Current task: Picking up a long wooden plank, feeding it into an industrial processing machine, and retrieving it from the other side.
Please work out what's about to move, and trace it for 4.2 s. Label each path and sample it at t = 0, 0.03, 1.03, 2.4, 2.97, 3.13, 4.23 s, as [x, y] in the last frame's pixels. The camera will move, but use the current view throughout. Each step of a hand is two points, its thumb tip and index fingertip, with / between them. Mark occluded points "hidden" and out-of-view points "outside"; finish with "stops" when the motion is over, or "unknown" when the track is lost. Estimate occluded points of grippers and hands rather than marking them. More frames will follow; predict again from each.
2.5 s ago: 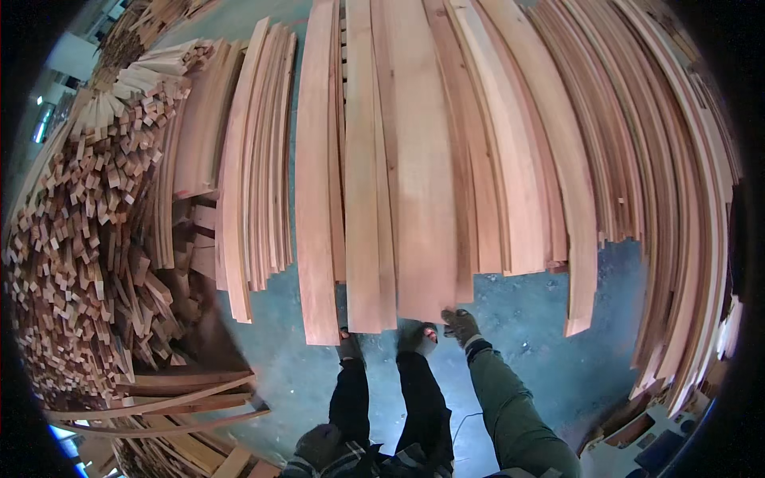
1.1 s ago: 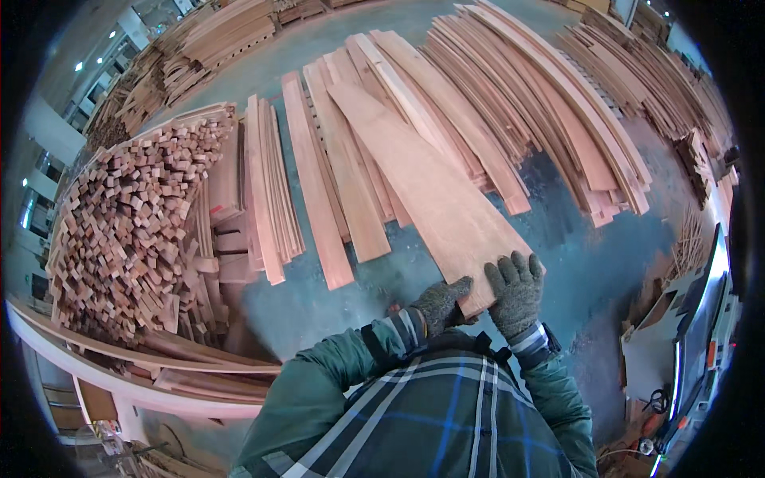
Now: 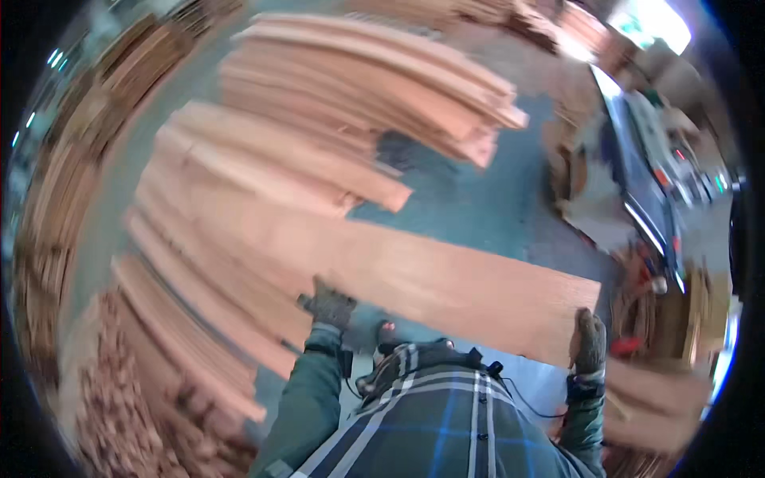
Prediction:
long wide wooden plank: [341, 257] [350, 264] [489, 257] [630, 189] [600, 171] [591, 169] [603, 153]
blue saw guide fence with handle: [661, 185] [661, 185] [661, 185] [661, 185] [661, 185] [661, 185] [671, 237]
left hand: [316, 281]/[339, 274] [317, 279]/[338, 272] [539, 261]/[536, 258] [621, 235]/[617, 241] [625, 248]/[618, 253] [631, 247]/[624, 246] [624, 233]/[615, 221]
right hand: [582, 311]/[575, 324] [583, 315]/[574, 327] [618, 363]/[623, 358] [644, 338]/[637, 333] [628, 297]/[624, 296] [645, 300]/[640, 299] [657, 295]/[651, 291]

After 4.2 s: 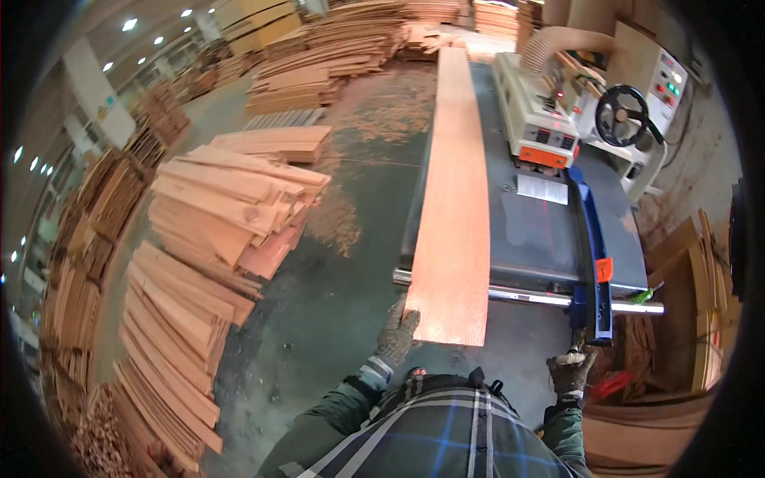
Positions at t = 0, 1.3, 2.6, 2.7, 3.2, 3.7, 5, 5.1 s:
long wide wooden plank: [458, 173] [481, 200] [442, 353] [443, 366] [443, 450] [437, 470] outside outside
left hand: [416, 315]/[406, 298] [431, 345]/[420, 342] [411, 464]/[405, 440] [410, 474]/[403, 448] outside outside outside outside
right hand: [596, 354]/[579, 352] [586, 351]/[592, 346] [478, 450]/[452, 444] [475, 457]/[451, 450] outside outside outside outside

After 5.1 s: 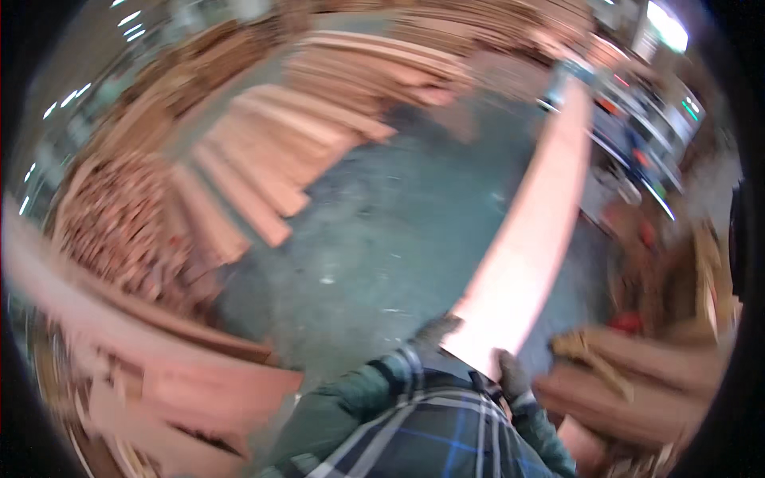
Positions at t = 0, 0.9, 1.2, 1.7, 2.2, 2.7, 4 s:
long wide wooden plank: [550, 197] [566, 226] [542, 232] [539, 240] [553, 271] [553, 284] [561, 328]
left hand: [462, 334]/[464, 320] [453, 358]/[454, 350] [412, 365]/[410, 344] [407, 388]/[407, 358] [398, 435]/[400, 403] [387, 451]/[389, 425] [404, 456]/[403, 436]
right hand: [502, 356]/[492, 356] [507, 360]/[495, 359] [464, 375]/[460, 372] [455, 401]/[449, 394] [441, 445]/[435, 437] [426, 463]/[422, 458] outside/[432, 470]

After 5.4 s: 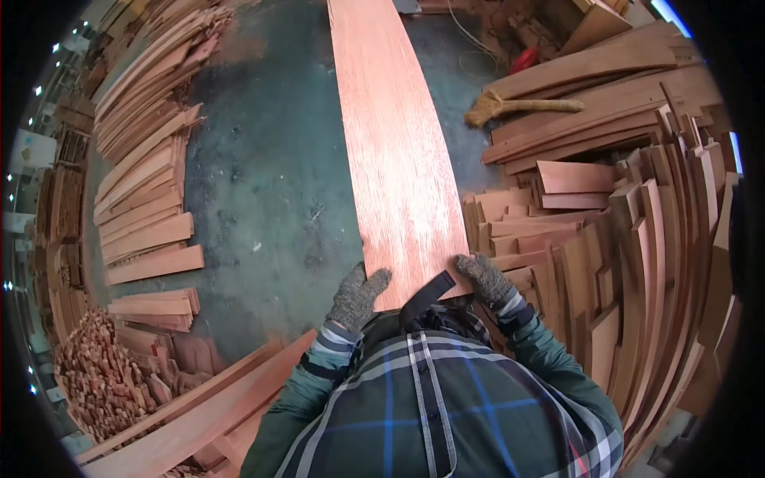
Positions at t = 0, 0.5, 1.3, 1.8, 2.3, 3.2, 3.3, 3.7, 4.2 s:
long wide wooden plank: [382, 84] [382, 94] [388, 139] [393, 149] stops
left hand: [386, 273]/[382, 267] [383, 270]/[381, 265] [385, 271]/[383, 262] [383, 270]/[381, 263] [383, 272]/[381, 264] [383, 345]/[400, 324] [387, 343]/[407, 328] [380, 341]/[376, 332] [343, 358]/[340, 353]
right hand: [459, 280]/[451, 263] [447, 267]/[442, 262] [444, 311]/[429, 306] [433, 319]/[433, 317] [407, 314]/[403, 292] [456, 312]/[449, 312] [470, 319]/[459, 319] [454, 354]/[448, 335] [446, 347]/[439, 335]

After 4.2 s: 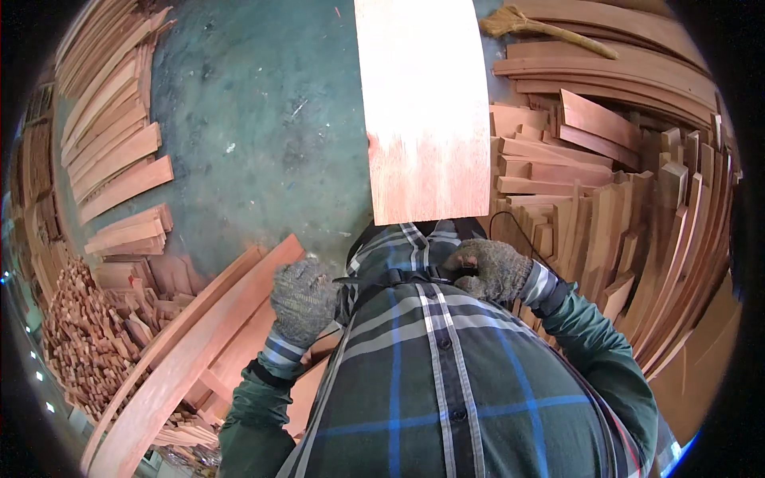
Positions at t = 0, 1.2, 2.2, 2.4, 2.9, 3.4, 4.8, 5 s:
long wide wooden plank: [418, 30] [418, 30] [418, 30] [418, 30] [410, 2] outside outside outside
left hand: [333, 288]/[330, 282] [333, 313]/[320, 312] [357, 283]/[353, 273] [347, 305]/[347, 293] [273, 218]/[265, 195] [393, 179]/[370, 153] [382, 182]/[353, 146] [382, 191]/[353, 155]
right hand: [460, 286]/[449, 267] [445, 275]/[439, 258] [428, 277]/[416, 269] [480, 233]/[462, 230] [494, 176]/[482, 153] [463, 167]/[457, 153] [469, 190]/[458, 176] [455, 202]/[455, 181]

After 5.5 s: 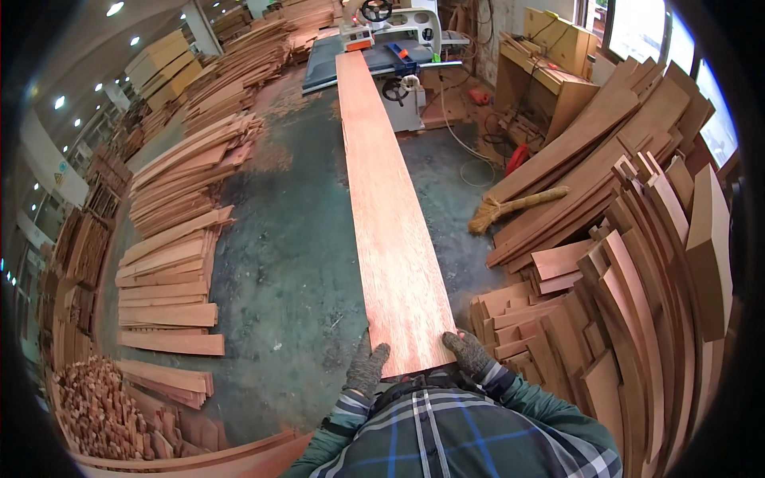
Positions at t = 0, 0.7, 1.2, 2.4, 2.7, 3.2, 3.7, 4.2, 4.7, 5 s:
long wide wooden plank: [377, 172] [377, 167] [378, 167] [380, 193] [377, 192] [383, 199] [383, 172] [380, 158] stops
left hand: [389, 347]/[367, 327] [389, 348]/[368, 330] [391, 344]/[368, 325] [381, 329]/[364, 314] [377, 331]/[358, 317] [384, 332]/[367, 317] [397, 335]/[371, 311] stops
right hand: [445, 340]/[439, 335] [439, 372]/[440, 341] [448, 336]/[445, 322] [472, 322]/[474, 313] [436, 365]/[436, 363] [488, 322]/[485, 303] [448, 320]/[445, 315] [447, 324]/[445, 309] [449, 326]/[455, 302] [450, 321]/[454, 298]

